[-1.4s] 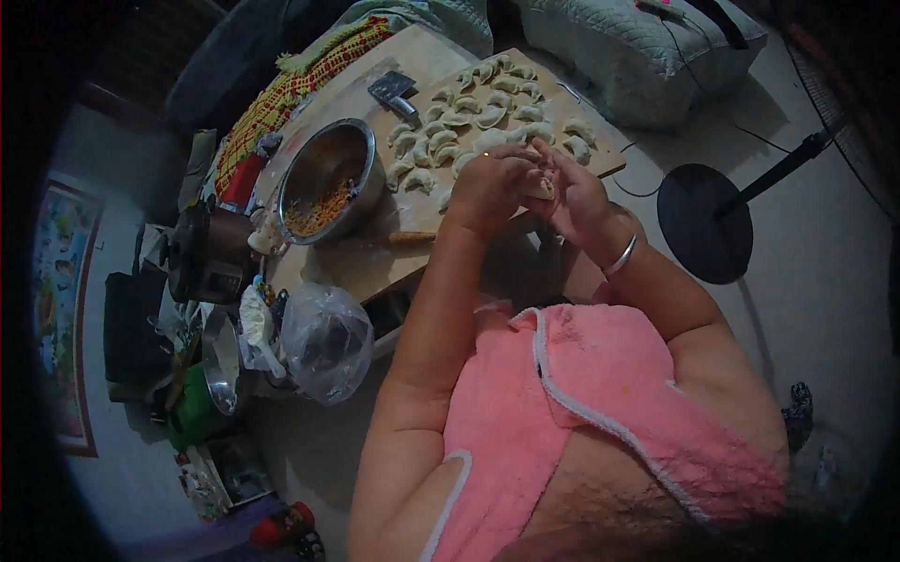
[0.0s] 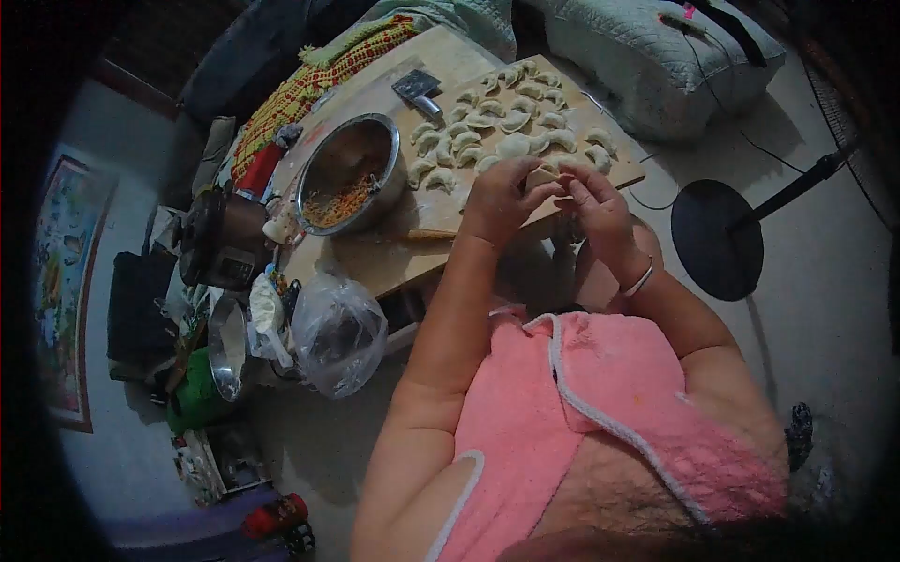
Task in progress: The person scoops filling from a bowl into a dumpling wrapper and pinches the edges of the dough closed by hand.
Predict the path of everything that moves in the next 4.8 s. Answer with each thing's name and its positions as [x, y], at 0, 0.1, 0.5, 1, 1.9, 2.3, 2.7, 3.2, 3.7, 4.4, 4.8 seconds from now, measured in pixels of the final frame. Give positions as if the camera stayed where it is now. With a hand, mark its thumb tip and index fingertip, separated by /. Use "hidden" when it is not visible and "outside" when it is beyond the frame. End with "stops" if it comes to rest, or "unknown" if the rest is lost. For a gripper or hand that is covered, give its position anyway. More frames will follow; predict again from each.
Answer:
left hand: [556, 190]/[540, 164] [557, 189]/[539, 166] [557, 189]/[539, 166] [558, 190]/[540, 165] [564, 195]/[547, 168] [566, 197]/[551, 171] [566, 199]/[553, 173] [569, 205]/[554, 166] [570, 209]/[558, 165] [573, 206]/[566, 164] [571, 202]/[561, 158]
right hand: [572, 183]/[561, 168] [569, 190]/[561, 170] [561, 197]/[556, 174] [566, 190]/[562, 174] [567, 184]/[562, 168] [572, 180]/[568, 177] [575, 182]/[568, 179] [566, 186]/[560, 179] [573, 183]/[565, 182] [567, 186]/[565, 187] [574, 178]/[566, 166]

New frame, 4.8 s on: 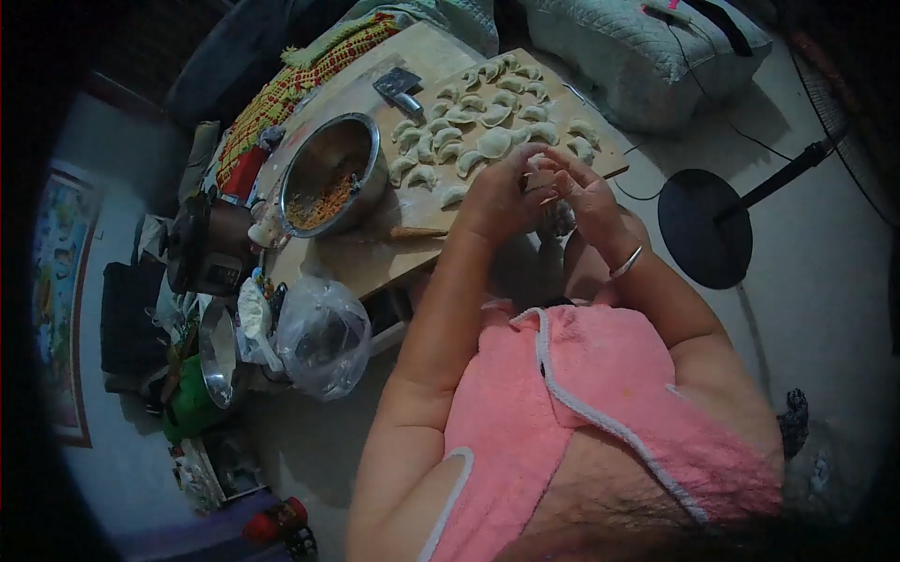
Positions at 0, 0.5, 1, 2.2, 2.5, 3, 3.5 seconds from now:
left hand: [552, 195]/[542, 150] [543, 187]/[538, 154] [533, 181]/[531, 161] [538, 175]/[536, 165] [543, 173]/[539, 161] [542, 177]/[539, 167] [535, 176]/[535, 166]

